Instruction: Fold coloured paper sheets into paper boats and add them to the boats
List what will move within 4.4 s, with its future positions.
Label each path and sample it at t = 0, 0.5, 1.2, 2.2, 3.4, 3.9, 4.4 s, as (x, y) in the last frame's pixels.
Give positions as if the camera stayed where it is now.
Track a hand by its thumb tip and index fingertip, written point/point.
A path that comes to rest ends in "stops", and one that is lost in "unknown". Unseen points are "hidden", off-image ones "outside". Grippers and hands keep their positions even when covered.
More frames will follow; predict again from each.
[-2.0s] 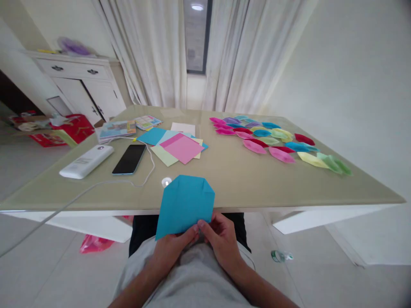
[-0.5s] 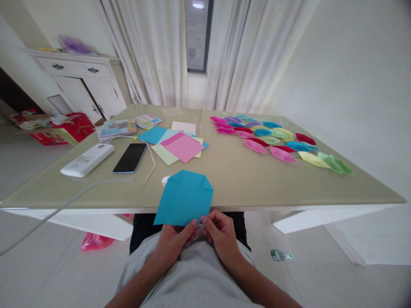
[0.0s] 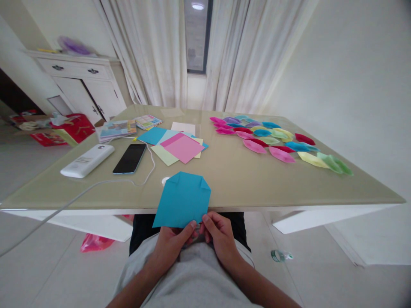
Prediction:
blue origami paper sheet: (183, 200) (187, 201) (184, 202) (188, 201) (199, 205) (192, 206) (196, 197)
left hand: (198, 221)/(196, 229) (198, 223)/(196, 233) (199, 223)/(200, 237) (200, 223)/(201, 230) (193, 231)/(193, 222) (182, 227)/(191, 211) (189, 227)/(195, 213)
right hand: (203, 213)/(202, 230) (197, 218)/(197, 227) (205, 211)/(201, 227) (202, 213)/(200, 228) (213, 210)/(214, 225) (211, 217)/(220, 194) (200, 231)/(199, 224)

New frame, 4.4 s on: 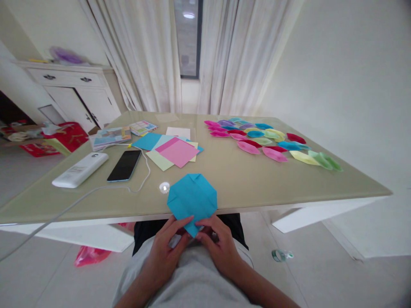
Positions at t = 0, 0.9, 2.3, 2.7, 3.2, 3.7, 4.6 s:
blue origami paper sheet: (193, 200) (190, 210) (193, 199) (187, 201) stops
left hand: (186, 232)/(192, 217) (189, 229)/(192, 225) (197, 227)/(189, 217) (196, 221)/(194, 225) (197, 223)/(196, 224) (197, 224)/(194, 224) (194, 223)/(192, 225)
right hand: (197, 235)/(196, 227) (203, 229)/(194, 225) (201, 221)/(204, 220) (207, 219)/(210, 219) (202, 218)/(202, 222) (200, 220)/(201, 223) (195, 222)/(199, 230)

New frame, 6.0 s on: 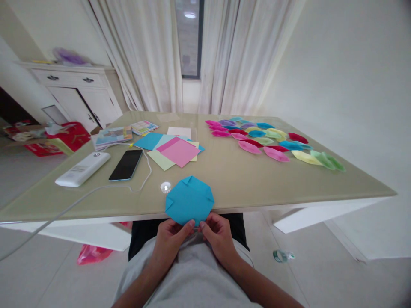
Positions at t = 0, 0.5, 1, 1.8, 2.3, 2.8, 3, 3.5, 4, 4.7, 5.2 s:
blue origami paper sheet: (189, 201) (189, 202) (186, 210) (187, 204) (190, 203) (195, 203) (194, 209) (187, 211) (195, 223) (200, 233) (200, 234)
left hand: (195, 221)/(193, 224) (197, 222)/(195, 227) (201, 232)/(198, 228) (201, 229)/(196, 240) (195, 224)/(194, 230) (192, 232)/(190, 227) (177, 227)/(168, 223) (175, 232)/(176, 225) (173, 232)/(182, 229) (177, 234)/(181, 233) (176, 235)/(181, 225)
right hand: (197, 221)/(200, 229) (196, 221)/(199, 229) (203, 226)/(205, 236) (204, 227)/(208, 241) (201, 224)/(209, 236) (207, 216)/(212, 225) (212, 218)/(214, 224) (207, 238)/(211, 220) (212, 232)/(213, 237) (220, 226)/(221, 235) (218, 225)/(220, 220)

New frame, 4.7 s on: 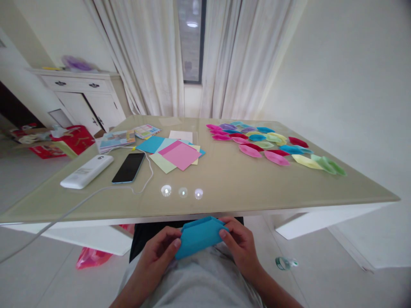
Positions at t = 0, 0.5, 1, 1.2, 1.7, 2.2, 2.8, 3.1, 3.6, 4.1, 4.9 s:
blue origami paper sheet: (200, 236) (201, 237) (199, 237) (199, 239) (199, 235) (206, 233) (206, 232) (198, 232) (207, 213) (203, 195) (201, 193)
left hand: (178, 238)/(181, 236) (177, 238)/(182, 228) (177, 236)/(181, 230) (177, 236)/(181, 229) (188, 236)/(190, 242) (197, 240)/(200, 245) (182, 238)/(186, 230) (194, 234)/(194, 243) (184, 221)/(189, 211) (193, 213)/(198, 201) (187, 217)/(195, 213)
right hand: (221, 230)/(221, 239) (219, 228)/(221, 223) (219, 226)/(216, 226) (218, 225)/(215, 225) (217, 222)/(214, 222) (214, 219)/(197, 224) (215, 221)/(201, 223) (220, 212)/(204, 216) (229, 196)/(223, 213) (204, 210)/(205, 195) (200, 206)/(200, 208)

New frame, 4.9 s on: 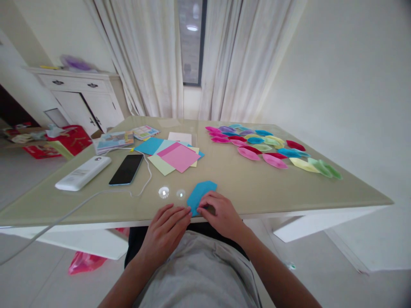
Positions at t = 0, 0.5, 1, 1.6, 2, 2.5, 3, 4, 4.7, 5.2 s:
blue origami paper sheet: (200, 196) (200, 196) (199, 196) (203, 208) (200, 213) (191, 210) (195, 208) (193, 209) stops
left hand: (185, 221)/(193, 217) (186, 222)/(193, 218) (188, 219)/(193, 215) (186, 225)/(187, 231) (196, 231)/(198, 235) (192, 230)/(192, 238) (197, 236)/(195, 237) (193, 231)/(193, 234) stops
right hand: (198, 209)/(198, 211) (198, 208)/(199, 209) (198, 209)/(199, 209) (205, 222)/(198, 221) (202, 236)/(193, 232) (199, 228)/(198, 234) (202, 227)/(202, 242) (200, 230)/(200, 233) (198, 227)/(202, 240) (199, 228)/(199, 242)

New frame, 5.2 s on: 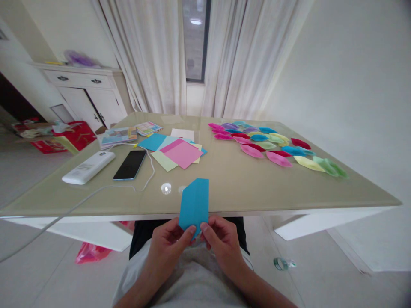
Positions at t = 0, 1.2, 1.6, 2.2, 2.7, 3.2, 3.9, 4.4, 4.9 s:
blue origami paper sheet: (195, 206) (195, 206) (195, 206) (199, 225) (208, 240) (202, 232) (197, 232) stops
left hand: (197, 227)/(196, 232) (195, 229)/(200, 227) (197, 230)/(201, 228) (201, 244)/(201, 228) (196, 218)/(198, 214) (196, 216)/(195, 217) (192, 212)/(192, 212) stops
right hand: (202, 223)/(202, 237) (204, 219)/(202, 237) (203, 219)/(200, 237) (210, 209)/(212, 221) (203, 212)/(201, 212) (207, 215)/(200, 214) (206, 223)/(196, 221) (201, 224)/(192, 220) (203, 219)/(201, 219)

